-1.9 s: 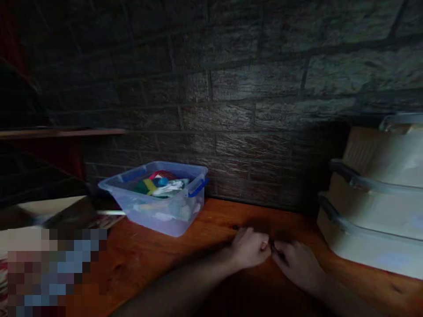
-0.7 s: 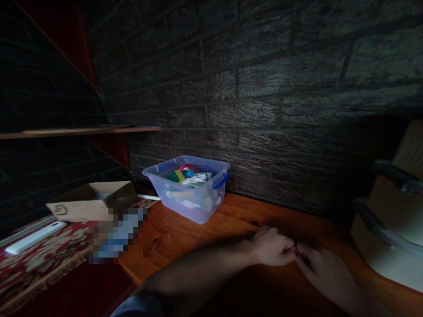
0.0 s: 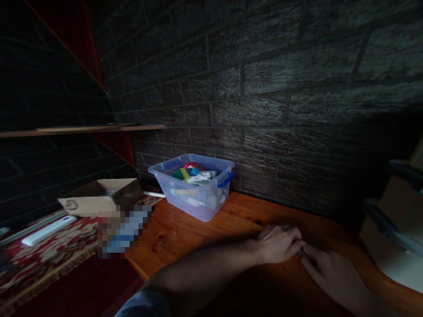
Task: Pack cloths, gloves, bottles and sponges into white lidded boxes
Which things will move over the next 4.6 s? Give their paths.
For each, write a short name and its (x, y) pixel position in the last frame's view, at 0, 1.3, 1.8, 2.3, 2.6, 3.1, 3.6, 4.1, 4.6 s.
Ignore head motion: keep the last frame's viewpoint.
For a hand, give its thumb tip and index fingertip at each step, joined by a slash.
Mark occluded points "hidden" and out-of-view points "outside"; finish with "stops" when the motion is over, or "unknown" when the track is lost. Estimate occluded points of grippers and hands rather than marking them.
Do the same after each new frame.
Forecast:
white plastic box with grey latches: (418, 154) (418, 154) (418, 154) (418, 154) (418, 154) (418, 154) hidden hidden (289, 290)
white box lid with grey handle: outside outside outside outside outside outside outside (382, 120) (283, 232)

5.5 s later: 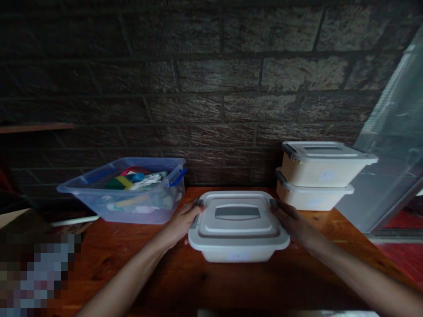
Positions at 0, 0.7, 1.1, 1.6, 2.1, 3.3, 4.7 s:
white plastic box with grey latches: (238, 247) (237, 215) (239, 217) (239, 216) (239, 216) (238, 217) (237, 229)
white box lid with grey handle: (238, 217) (237, 191) (238, 191) (239, 190) (239, 190) (238, 192) (238, 210)
left hand: (206, 207)/(208, 210) (194, 186)/(209, 184) (193, 189)/(209, 185) (193, 189)/(209, 186) (194, 188)/(209, 186) (196, 186)/(209, 186) (207, 201)/(210, 195)
right hand: (270, 206)/(267, 210) (275, 181)/(261, 183) (279, 185)/(264, 184) (278, 183)/(263, 183) (278, 184)/(264, 184) (279, 187)/(264, 185) (267, 200)/(262, 198)

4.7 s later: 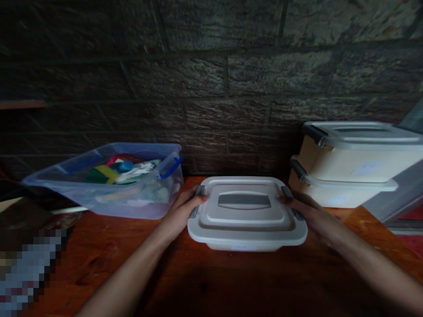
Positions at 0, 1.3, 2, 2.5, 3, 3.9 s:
white plastic box with grey latches: (245, 236) (251, 245) (276, 247) stops
white box lid with grey handle: (245, 207) (243, 202) (246, 197) (386, 165) outside (374, 260)
left hand: (207, 198)/(211, 189) (195, 196)/(199, 186) (197, 189)/(201, 186) (252, 175)/(252, 170) (355, 306)/(362, 310) (252, 215)/(264, 210)
right hand: (283, 197)/(275, 193) (293, 198)/(281, 209) (295, 201)/(288, 204) outside outside (385, 237)/(361, 218)

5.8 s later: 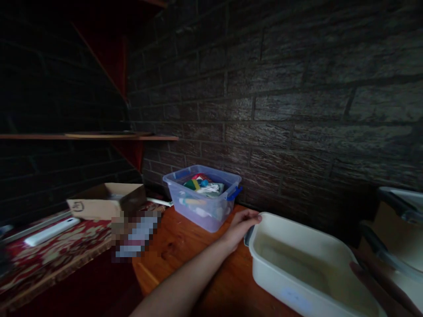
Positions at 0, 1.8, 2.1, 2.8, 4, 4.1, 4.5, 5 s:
white plastic box with grey latches: (307, 269) (294, 263) stops
green cleaning cloth: hidden (216, 194) (220, 185) (230, 162) (336, 226) (329, 224) (328, 214) (326, 208)

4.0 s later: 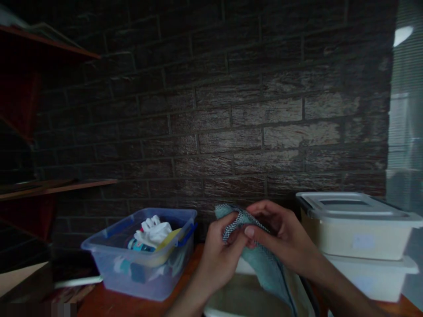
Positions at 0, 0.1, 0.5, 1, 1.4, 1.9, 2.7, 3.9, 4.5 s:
green cleaning cloth: (259, 251) (257, 249) (260, 237) (258, 231) (257, 232) (255, 230) (253, 225) (262, 228) (260, 232)
left hand: (250, 232)/(244, 217) (238, 222)/(234, 216) (211, 197)/(214, 202) (212, 198)/(215, 206) (211, 198)/(213, 203) (209, 197)/(211, 199) (210, 195)/(212, 196) (218, 199)/(220, 202) (211, 197)/(211, 203)
right hand: (248, 234)/(248, 219) (257, 220)/(257, 226) (293, 189)/(290, 198) (293, 192)/(291, 197) (295, 192)/(292, 196) (296, 191)/(295, 198) (296, 188)/(296, 198) (294, 189)/(293, 191) (293, 190)/(292, 192)

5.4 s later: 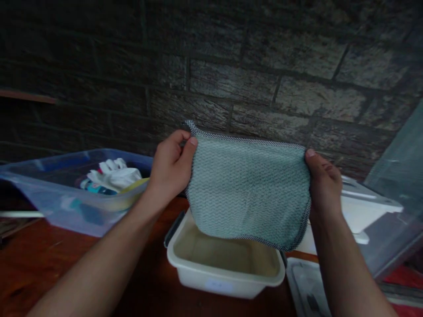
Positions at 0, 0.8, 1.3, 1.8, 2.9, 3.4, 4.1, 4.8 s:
green cleaning cloth: (249, 189) (256, 196) (237, 181) (251, 182) (242, 220) (251, 197) (245, 182) (245, 183)
left hand: (198, 141)/(198, 149) (200, 140)/(202, 152) (189, 137)/(191, 138) (195, 136)/(196, 147) (252, 209)/(248, 176) (213, 158)/(214, 165) (198, 140)/(202, 143) (196, 139)/(199, 140)

